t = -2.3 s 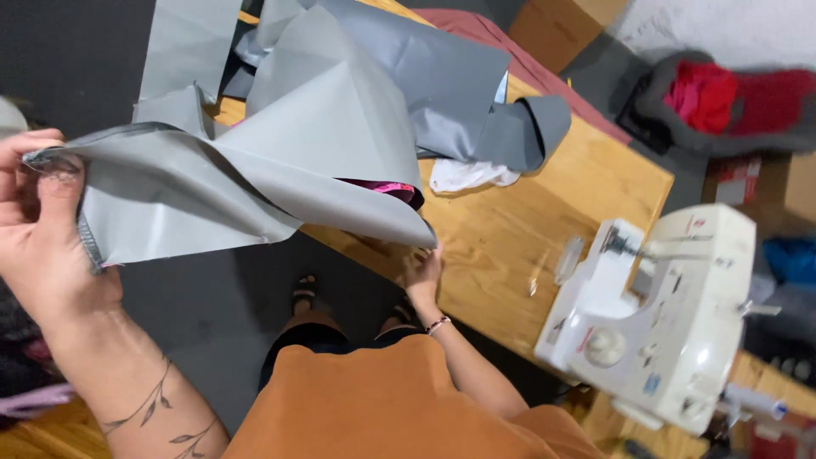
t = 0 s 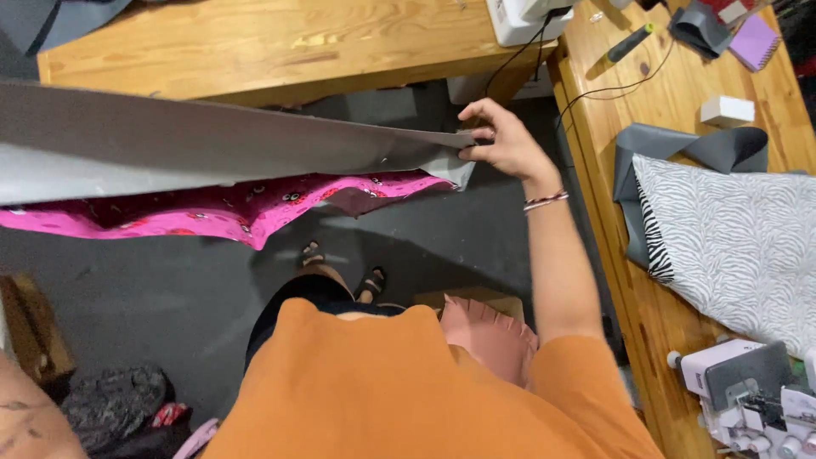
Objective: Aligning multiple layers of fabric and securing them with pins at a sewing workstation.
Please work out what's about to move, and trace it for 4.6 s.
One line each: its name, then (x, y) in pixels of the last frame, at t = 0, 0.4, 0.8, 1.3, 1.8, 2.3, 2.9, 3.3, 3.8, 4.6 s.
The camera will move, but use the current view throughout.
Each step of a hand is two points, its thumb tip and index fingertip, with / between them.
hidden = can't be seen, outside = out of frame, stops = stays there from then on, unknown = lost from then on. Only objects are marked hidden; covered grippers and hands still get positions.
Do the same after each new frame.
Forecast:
light gray fabric piece with pink ladybug lining: (210, 172) (219, 186) (233, 180) (228, 177) (210, 186) (216, 177) (252, 159) (264, 164) (245, 43) (256, 31)
right hand: (460, 158)/(460, 118) (437, 157)/(436, 151) (443, 106)/(446, 121) (438, 100)/(439, 117) (427, 127)/(428, 134) (440, 108)/(440, 104) (481, 88)/(481, 107) (489, 87)/(488, 106) outside outside

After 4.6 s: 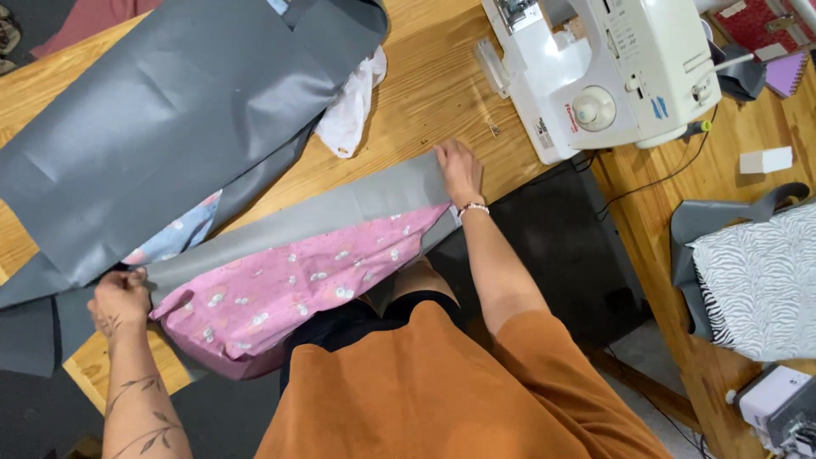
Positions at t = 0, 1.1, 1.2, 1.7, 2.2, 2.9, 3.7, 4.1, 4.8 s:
light gray fabric piece with pink ladybug lining: (296, 261) (287, 250) (290, 243) (379, 226) (372, 220) (374, 221) (371, 224) (375, 227) (377, 228)
left hand: (131, 274)/(137, 278) (447, 199)/(443, 158) (443, 198)/(441, 161) (438, 158)/(446, 156) (446, 155)/(445, 158) (439, 153)/(441, 154) (443, 154)/(443, 145) (441, 158)/(439, 147) (448, 156)/(437, 136)
right hand: (436, 147)/(442, 156) (436, 146)/(441, 148) (439, 148)/(444, 148) (450, 161)/(449, 162) (449, 170)/(447, 173) (454, 172)/(450, 173) (447, 175)/(447, 181) (451, 180)/(451, 183) (452, 168)/(469, 149)

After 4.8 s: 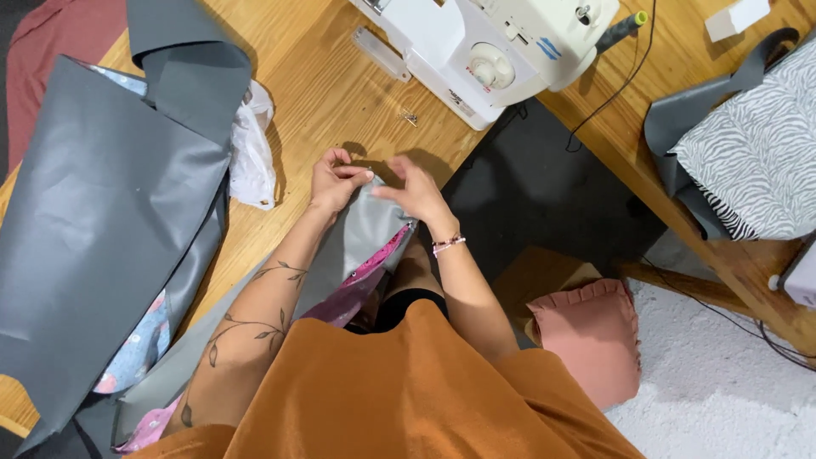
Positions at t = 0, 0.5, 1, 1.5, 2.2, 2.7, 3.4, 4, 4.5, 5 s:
light gray fabric piece with pink ladybug lining: (325, 280) (309, 295) (274, 322) (268, 341) (272, 338) (299, 296) (287, 312) (286, 306) stops
small sewing pin: hidden hidden hidden hidden hidden hidden hidden hidden (406, 126) (346, 152)
left hand: (371, 175)/(353, 160) (358, 191)/(350, 171) (208, 353)/(196, 339) (121, 446)/(115, 436) (117, 439)/(120, 433) (166, 354)/(165, 356) (146, 381)/(148, 383) stops
right hand: (372, 195)/(386, 164) (365, 181)/(371, 170) (376, 162)/(378, 157) (377, 158)/(379, 156) (388, 161)/(392, 156) (406, 154)/(414, 154) (410, 126)/(419, 125) (413, 128)/(410, 135) (405, 132)/(409, 132) (418, 128)/(413, 130)

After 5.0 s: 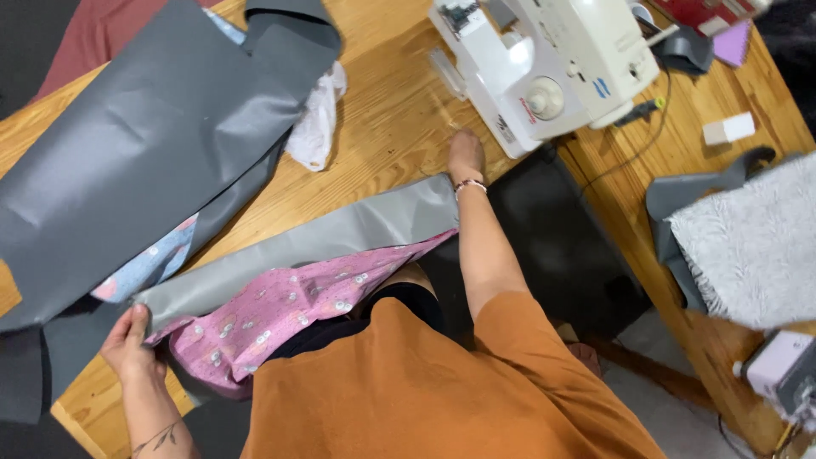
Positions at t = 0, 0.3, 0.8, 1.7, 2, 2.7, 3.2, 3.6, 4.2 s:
light gray fabric piece with pink ladybug lining: (293, 270) (307, 275) (259, 319) (245, 306) (242, 306) (253, 308) (253, 311) (298, 276) (297, 277)
small sewing pin: (400, 142) (365, 146) (118, 332) (113, 333) (111, 335) (115, 338) hidden hidden hidden
left hand: (143, 303)/(136, 305) (152, 303)/(137, 309) (129, 328)/(120, 326) (127, 339)/(116, 333) (117, 340)/(111, 335) (126, 331)/(132, 328) (133, 331)/(121, 324) (165, 286)/(147, 286) (153, 295)/(139, 294)
right hand: (461, 144)/(455, 145) (367, 149)/(366, 146) (123, 332)/(118, 330) (126, 332)/(125, 331) (122, 332)/(119, 333) (125, 336)/(126, 323) (205, 316)/(190, 296) (339, 224)/(335, 207) (379, 230)/(391, 191)

